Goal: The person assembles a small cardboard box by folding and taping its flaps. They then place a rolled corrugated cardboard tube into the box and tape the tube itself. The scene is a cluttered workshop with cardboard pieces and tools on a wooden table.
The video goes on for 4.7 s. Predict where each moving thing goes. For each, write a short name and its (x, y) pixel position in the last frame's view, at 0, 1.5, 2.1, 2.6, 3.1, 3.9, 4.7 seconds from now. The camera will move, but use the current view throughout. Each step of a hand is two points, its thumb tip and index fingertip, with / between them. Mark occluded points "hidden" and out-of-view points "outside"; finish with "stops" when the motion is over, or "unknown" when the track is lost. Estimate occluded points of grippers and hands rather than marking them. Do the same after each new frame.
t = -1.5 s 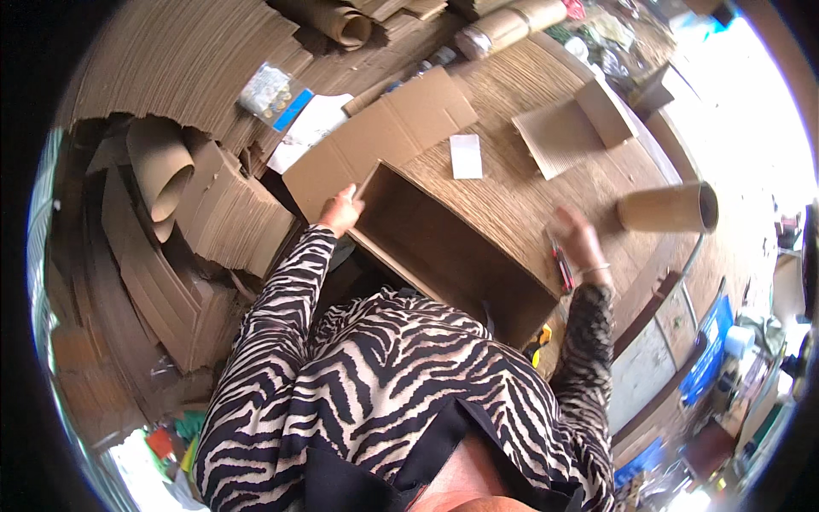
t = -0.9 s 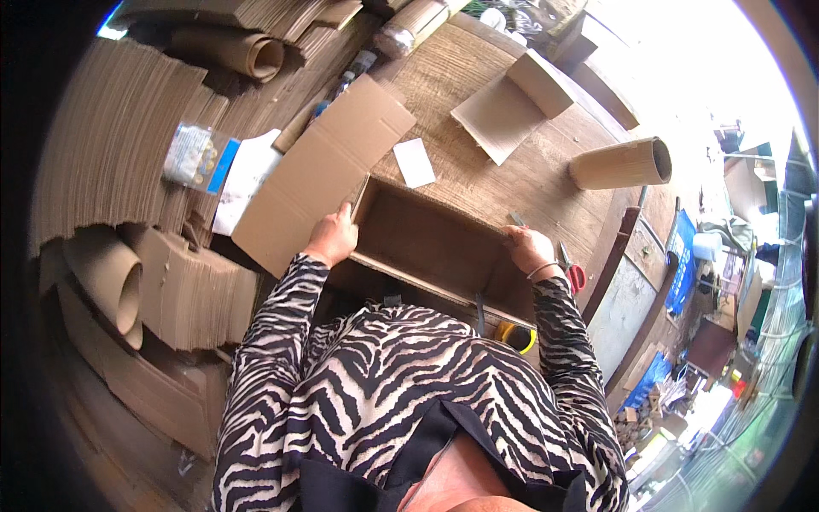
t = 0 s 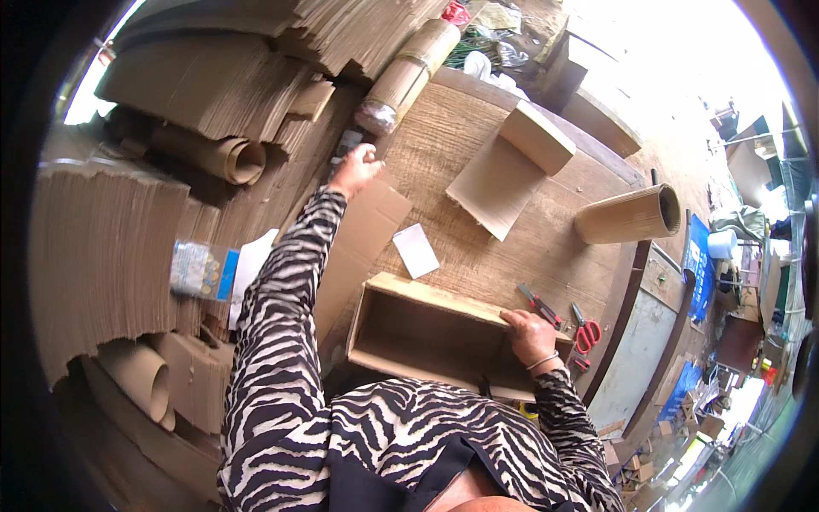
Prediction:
long open cardboard box: (448, 335) (508, 409) stops
long taped corrugated cardboard roll: (409, 72) (422, 73) (394, 295) (463, 362) (465, 347) (461, 333) (454, 333)
left hand: (382, 165)/(374, 150) (447, 178)/(428, 131) (233, 267)/(235, 235) (315, 327)/(334, 309) (366, 317)/(348, 289) (396, 334)/(380, 279) (395, 338)/(401, 291)
right hand: (510, 327)/(505, 316) (521, 172)/(523, 146) (581, 337)/(555, 314) (573, 376)/(560, 359) (557, 353)/(550, 341) (546, 328)/(545, 337) (508, 364)/(516, 339)

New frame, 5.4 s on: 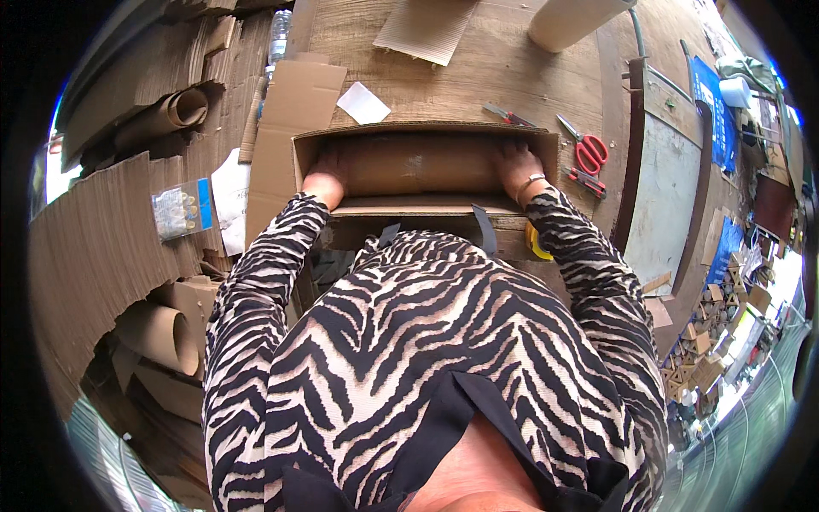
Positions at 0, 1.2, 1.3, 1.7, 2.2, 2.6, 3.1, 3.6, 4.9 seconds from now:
long open cardboard box: (425, 169) (369, 179) (367, 178) (358, 182) (351, 174) (372, 164) (399, 169) (406, 167) (428, 140)
long taped corrugated cardboard roll: (417, 166) (414, 159) (416, 155) (393, 171) (374, 177) (426, 161) (421, 167) (419, 157) (409, 156)
left hand: (342, 187)/(341, 149) (311, 188)/(298, 174) (312, 184)/(301, 170) (317, 183)/(308, 169) (317, 185)/(305, 170) (315, 191)/(304, 173) (312, 193)/(297, 172) (315, 190)/(298, 161) (308, 203)/(283, 171)
right hand: (500, 167)/(495, 151) (503, 182)/(493, 153) (502, 177)/(496, 154) (371, 166)/(358, 161) (341, 175)/(339, 172) (504, 173)/(516, 159) (509, 170)/(515, 165) (491, 151)/(499, 156) (476, 193)/(512, 149)

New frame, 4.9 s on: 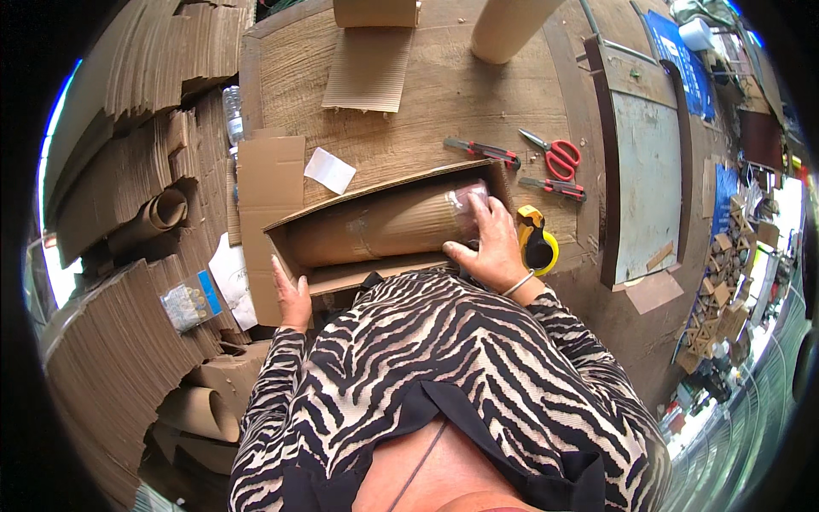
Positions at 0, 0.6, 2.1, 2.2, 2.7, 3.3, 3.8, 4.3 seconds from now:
long open cardboard box: (384, 230) (386, 229) (412, 209) (421, 210) (411, 217) (368, 200) (260, 164) (263, 79)
long taped corrugated cardboard roll: (377, 228) (379, 229) (407, 226) (408, 227) (392, 244) (349, 305) (340, 339) (332, 340)
left hand: (302, 278)/(271, 256) (307, 279)/(269, 253) (482, 193)/(483, 184) (490, 188)/(490, 180) (494, 208)/(486, 193) (453, 315)/(446, 243) (375, 341)/(355, 263) (343, 326)/(326, 272)
right hand: (449, 247)/(475, 194) (445, 239)/(470, 198) (503, 240)/(526, 200) (509, 234)/(534, 195) (510, 225)/(523, 193) (480, 174)/(487, 143) (298, 51)/(280, 25) (373, 10)/outside

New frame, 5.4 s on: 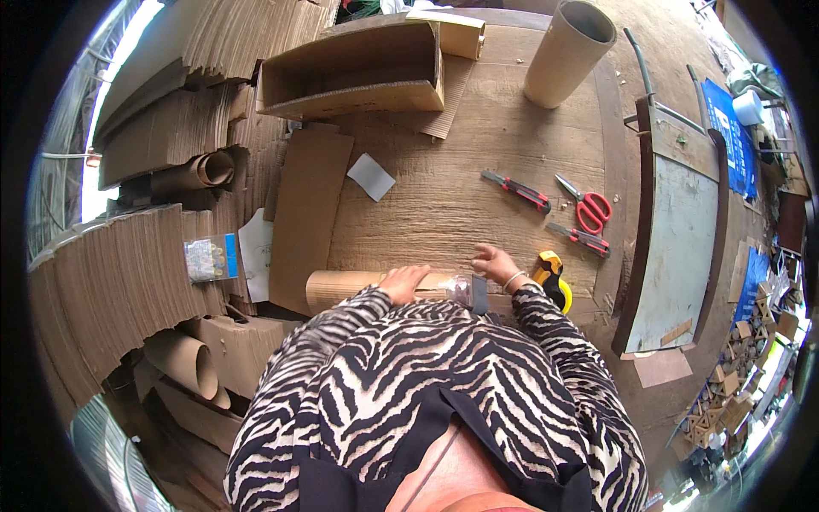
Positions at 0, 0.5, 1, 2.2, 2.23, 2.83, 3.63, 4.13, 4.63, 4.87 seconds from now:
long taped corrugated cardboard roll: (390, 291) (387, 296) (392, 296) (392, 296) (392, 296) (390, 299) (425, 304) (427, 310) stops
short corrugated cardboard tube: (568, 54) (568, 54) (568, 54) (568, 54) (568, 54) (568, 54) (568, 54) (582, 69) (530, 191) (453, 225)
corrugated cardboard strip with curled end: (453, 79) (450, 77) (455, 87) (442, 154) (444, 159) (445, 177) (445, 177) (453, 177) (445, 182) (434, 190)
left hand: (426, 302)/(429, 267) (400, 317)/(398, 278) (381, 206)/(360, 166) (397, 205)/(386, 193) (401, 223)/(395, 215) (335, 282)/(313, 271) (379, 297)/(366, 282) (414, 252)/(408, 255) (407, 246)/(405, 246) (393, 250)/(391, 248)
right hand: (472, 260)/(474, 244) (441, 127)/(443, 132) (477, 134)/(478, 134) (469, 268)/(467, 269) (469, 269)/(467, 271) (469, 283)/(474, 276) (578, 70)/(588, 47) (614, 68)/(611, 60) (578, 197)/(579, 187) (457, 230)/(462, 223)

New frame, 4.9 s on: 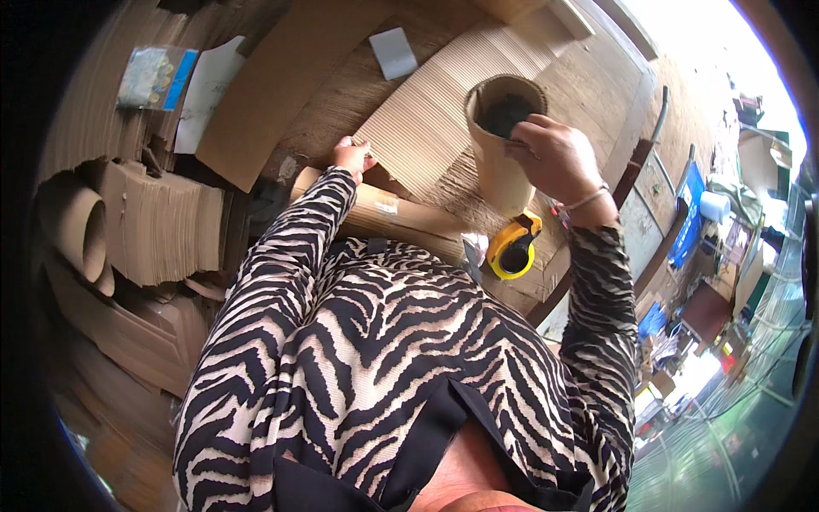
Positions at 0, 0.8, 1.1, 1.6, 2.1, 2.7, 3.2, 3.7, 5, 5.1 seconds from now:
long open cardboard box: (512, 8) (512, 8) (512, 8) outside (643, 60) (632, 81) stops
short corrugated cardboard tube: (504, 141) (444, 146) (439, 155) (433, 159) (429, 160) (428, 159) (434, 155) (428, 151) (411, 154) (411, 154)
corrugated cardboard strip with curled end: (450, 100) (478, 70) (478, 70) (478, 70) (478, 70) (491, 66) (427, 53) (429, 66) (410, 81) (410, 81)
red and black utility knife: (528, 143) (528, 143) (528, 143) (528, 143) (528, 143) (526, 142) (524, 135) (556, 153) stops
left hand: (367, 141)/(365, 138) (388, 135)/(369, 116) (382, 144)/(360, 130) (380, 140)/(366, 136) (376, 137)/(358, 129) (376, 133)/(363, 126) (379, 135)/(364, 128) (352, 170)/(349, 164) (304, 156)/(307, 151) (297, 169)/(297, 168)
right hand: (513, 148)/(519, 145) (524, 39)/(530, 41) (562, 49)/(579, 52) outside/(564, 2) (673, 160)/(670, 155) (532, 108)/(536, 110) (527, 134)/(543, 120) (459, 129)/(467, 108) (446, 190)/(431, 133) (446, 190)/(432, 133)

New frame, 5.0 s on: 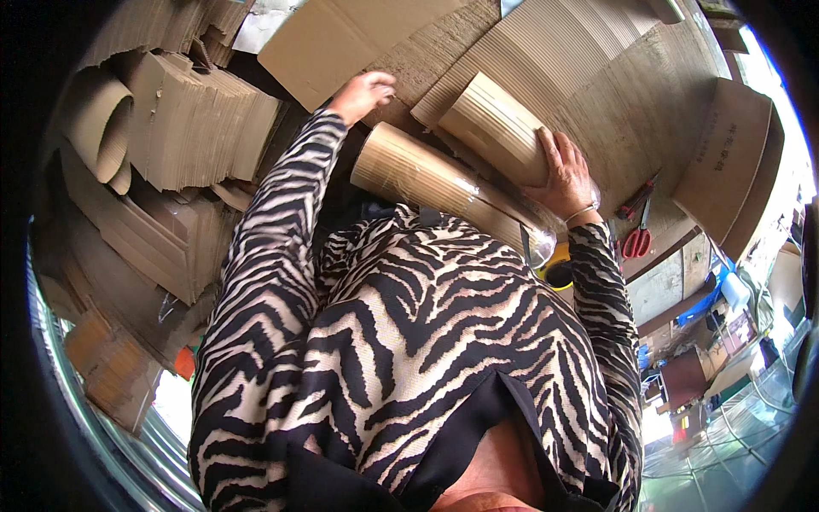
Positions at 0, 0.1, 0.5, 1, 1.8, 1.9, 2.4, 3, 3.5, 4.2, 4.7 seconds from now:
corrugated cardboard strip with curled end: (544, 54) (544, 54) (544, 54) (544, 54) (544, 54) (544, 54) (544, 54) (544, 54) (519, 52) (499, 39) (490, 47)
left hand: (387, 91)/(391, 86) (375, 103)/(374, 100) (394, 112)/(384, 102) (393, 106)/(389, 105) (383, 106)/(382, 105) (381, 103)/(378, 104) (384, 98)/(380, 99) (410, 87)/(399, 92) (410, 98)/(406, 97) (429, 59)/(422, 51) (421, 63)/(413, 61)
right hand: (530, 188)/(541, 128) (530, 188)/(542, 128) (542, 180)/(565, 134) (542, 236)/(550, 228) (544, 233)/(559, 216) (542, 230)/(554, 211) (540, 230)/(554, 211) (559, 202)/(592, 157) (541, 197)/(562, 144) (532, 193)/(549, 139) (531, 194)/(548, 140)

